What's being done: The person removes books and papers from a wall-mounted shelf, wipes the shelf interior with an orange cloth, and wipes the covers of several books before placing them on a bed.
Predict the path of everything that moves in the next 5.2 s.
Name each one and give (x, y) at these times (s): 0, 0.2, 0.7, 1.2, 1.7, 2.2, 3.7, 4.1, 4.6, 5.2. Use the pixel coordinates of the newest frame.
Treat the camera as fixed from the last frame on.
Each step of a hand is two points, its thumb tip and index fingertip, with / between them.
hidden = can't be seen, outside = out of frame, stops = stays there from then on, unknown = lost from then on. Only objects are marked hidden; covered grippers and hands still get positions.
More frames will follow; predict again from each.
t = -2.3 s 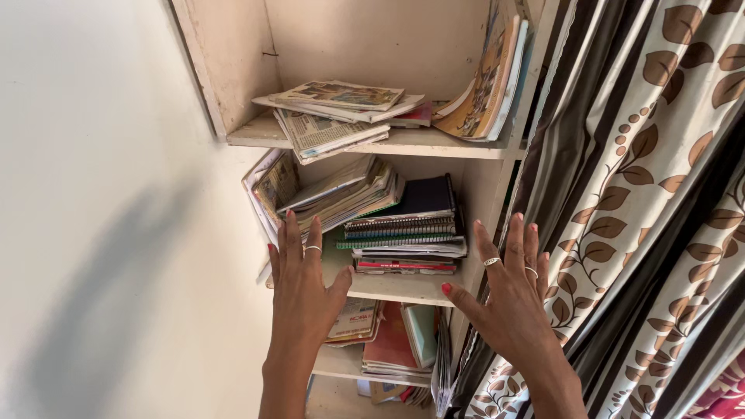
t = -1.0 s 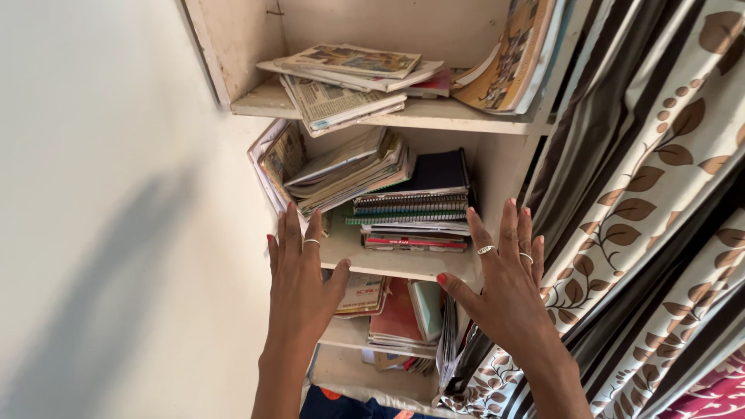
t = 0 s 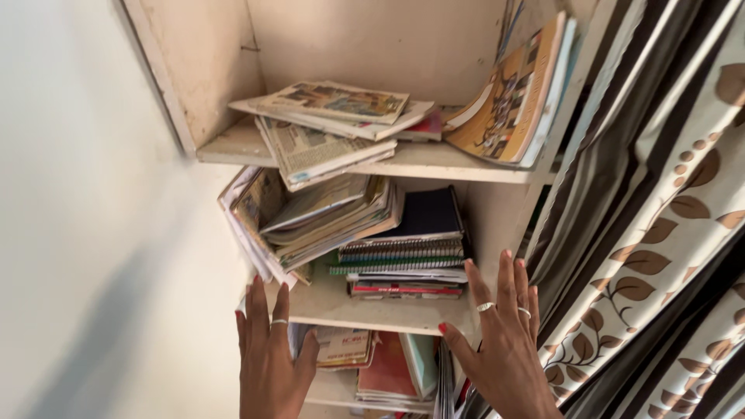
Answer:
left hand: (312, 334)/(282, 284) (314, 335)/(284, 277) (320, 365)/(290, 309) outside/(300, 390) outside outside outside outside outside outside
right hand: (446, 328)/(471, 258) (446, 332)/(473, 257) (459, 351)/(483, 276) outside/(471, 346) outside/(409, 406) outside outside outside outside outside

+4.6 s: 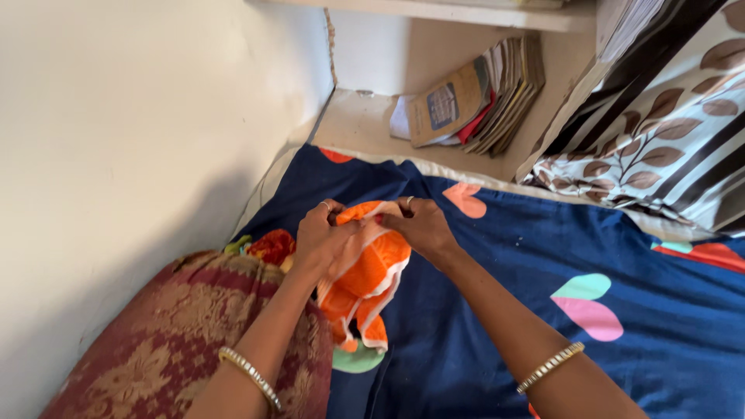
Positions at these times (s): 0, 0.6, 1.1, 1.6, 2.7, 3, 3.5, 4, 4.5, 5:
left hand: (359, 223)/(344, 217) outside unknown
right hand: (381, 220)/(388, 218) outside unknown

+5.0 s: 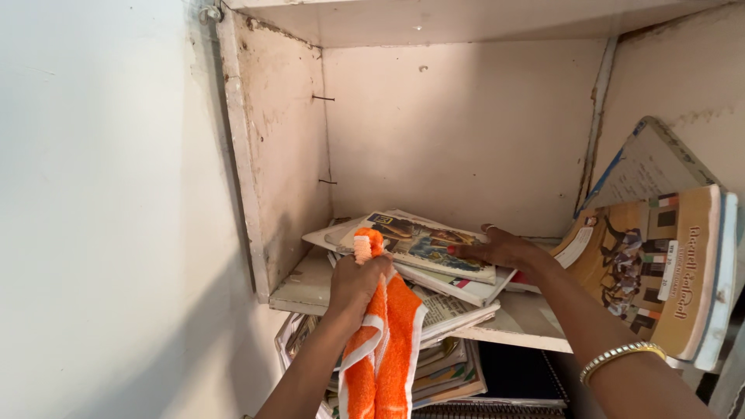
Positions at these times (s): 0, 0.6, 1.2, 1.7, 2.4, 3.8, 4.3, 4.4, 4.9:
orange and white towel: (382, 335) (389, 345) (378, 360) (371, 407) outside outside outside outside outside
notebook with girl-with-binoculars cover: (425, 244) (442, 259) (470, 261) (522, 291) outside (504, 367) (606, 413) (588, 410) (499, 417)
left hand: (387, 257)/(386, 267) (393, 258)/(392, 262) (396, 277)/(389, 282) (408, 277)/(391, 278) outside/(563, 380) (485, 367)/(389, 273) (486, 382)/(485, 327) (493, 359)/(479, 323) (461, 365)/(465, 341)
right hand: (453, 256)/(485, 231) (485, 261)/(505, 263) (535, 245)/(540, 235) (579, 228)/(575, 220) (579, 352)/(525, 299) (554, 380)/(562, 314) (536, 336)/(511, 268) (541, 324)/(521, 260) (535, 367)/(542, 306)

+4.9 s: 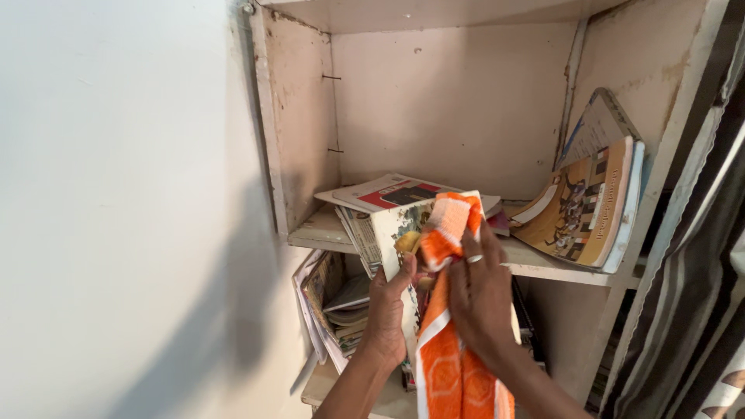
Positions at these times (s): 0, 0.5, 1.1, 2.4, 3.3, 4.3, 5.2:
orange and white towel: (448, 326) (441, 346) (491, 392) (491, 413) (460, 383) (427, 417) (436, 381)
notebook with girl-with-binoculars cover: (421, 274) (466, 273) (474, 271) (431, 355) (402, 333) (359, 259) (386, 281)
left hand: (409, 256)/(418, 249) (389, 252)/(425, 244) (390, 235)/(433, 234) (368, 306)/(418, 292) (315, 287)/(374, 276) (398, 268)/(393, 253) (327, 263)/(373, 246)
right hand: (457, 260)/(467, 226) (412, 280)/(427, 229) (441, 308)/(437, 248) (468, 287)/(473, 246) (450, 258)/(459, 256) (397, 341)/(400, 314) (467, 285)/(475, 249)

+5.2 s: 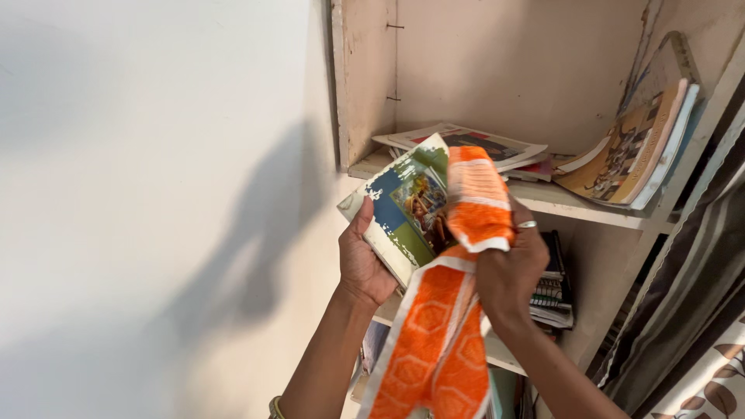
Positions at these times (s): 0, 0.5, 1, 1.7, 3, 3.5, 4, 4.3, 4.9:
orange and white towel: (448, 297) (410, 312) (438, 282) (429, 318) (521, 321) (489, 328) (461, 349) (494, 323) (453, 318)
notebook with girl-with-binoculars cover: (413, 215) (473, 233) (456, 243) (467, 215) (458, 231) (424, 188) (391, 211) (398, 237) (422, 257)
left hand: (365, 196)/(404, 186) (372, 195)/(413, 182) (367, 192)/(420, 182) (378, 194)/(444, 193) (429, 192)/(352, 206) (460, 175)/(438, 182) (363, 187)/(385, 187) (349, 198)/(367, 206) (362, 213)/(398, 203)
right hand: (483, 223)/(493, 193) (387, 240)/(395, 179) (425, 193)/(451, 138) (430, 276)/(449, 219) (512, 223)/(521, 201) (474, 263)/(482, 234) (464, 309)/(459, 271) (483, 260)/(486, 260) (397, 238)/(384, 184)

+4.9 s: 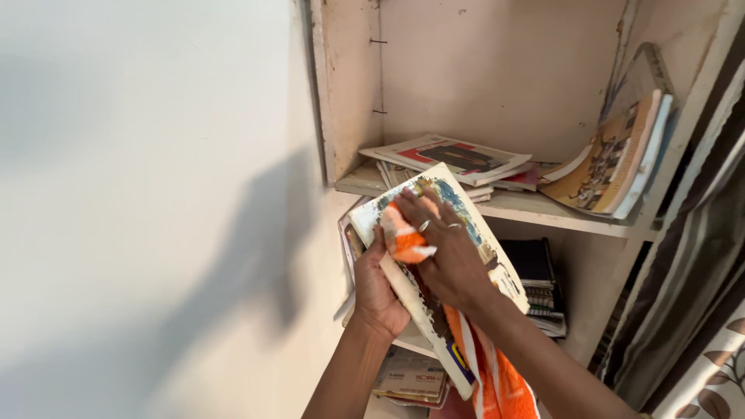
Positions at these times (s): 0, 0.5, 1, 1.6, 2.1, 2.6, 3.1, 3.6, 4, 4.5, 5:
orange and white towel: (471, 338) (474, 318) (493, 301) (451, 200) (410, 198) (352, 332) (365, 334) (384, 341) (393, 336) (380, 312) (375, 321)
notebook with girl-with-binoculars cover: (436, 274) (394, 276) (402, 318) (449, 285) (434, 282) (392, 270) (396, 273) (403, 281) (394, 302) (367, 279) (421, 309)
notebook with red, green and black cover: (456, 157) (456, 157) (456, 157) (456, 157) (454, 144) (460, 155) (461, 166) (438, 182) (410, 206) (400, 217) (391, 218)
left hand: (373, 228)/(410, 217) (337, 222)/(378, 226) (354, 259)/(375, 271) (394, 238)/(415, 249) (391, 235)/(409, 254) (327, 234)/(352, 234) (323, 240)/(344, 241) (334, 244)/(359, 254) (326, 241)/(356, 229) (305, 226)/(352, 211) (338, 233)/(355, 220)
right hand: (410, 254)/(397, 198) (451, 226)/(458, 210) (470, 231)/(476, 227) (452, 192)/(456, 193) (471, 178)/(477, 166) (484, 189)/(479, 176) (458, 217)/(442, 189) (466, 234)/(442, 219) (442, 282)/(422, 261) (419, 297)/(402, 273) (432, 292)/(390, 270)

